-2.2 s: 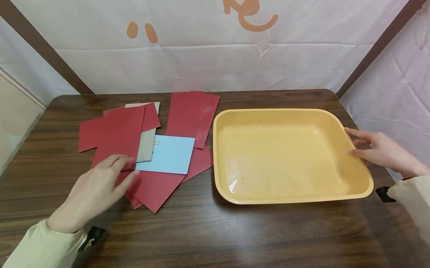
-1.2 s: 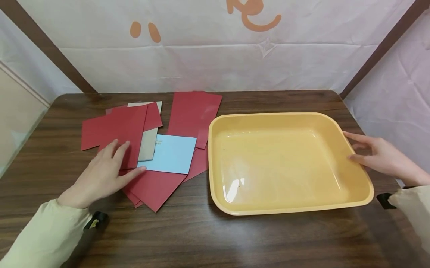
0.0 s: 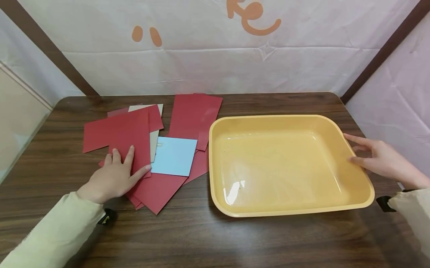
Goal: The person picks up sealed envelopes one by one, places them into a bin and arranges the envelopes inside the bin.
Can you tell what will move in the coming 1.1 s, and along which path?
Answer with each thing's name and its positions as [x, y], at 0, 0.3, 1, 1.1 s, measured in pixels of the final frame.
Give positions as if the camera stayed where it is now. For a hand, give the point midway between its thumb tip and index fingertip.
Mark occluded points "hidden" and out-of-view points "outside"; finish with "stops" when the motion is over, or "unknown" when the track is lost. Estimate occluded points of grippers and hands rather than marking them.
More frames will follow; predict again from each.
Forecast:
red envelope: [129, 144] [135, 152] [143, 168] [143, 169]
left hand: [133, 158] [139, 168] [144, 174] [141, 167]

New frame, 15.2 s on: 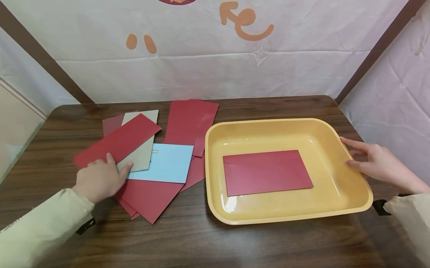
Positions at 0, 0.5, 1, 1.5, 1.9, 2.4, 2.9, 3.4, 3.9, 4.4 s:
red envelope: [118, 146] [120, 155] [120, 155] [122, 158] [126, 164] [136, 162] [138, 163] [138, 163] [144, 163] [148, 161]
left hand: [110, 163] [118, 173] [107, 158] [112, 167] [121, 171] [138, 169] [130, 170] [126, 157] [130, 160] [138, 160]

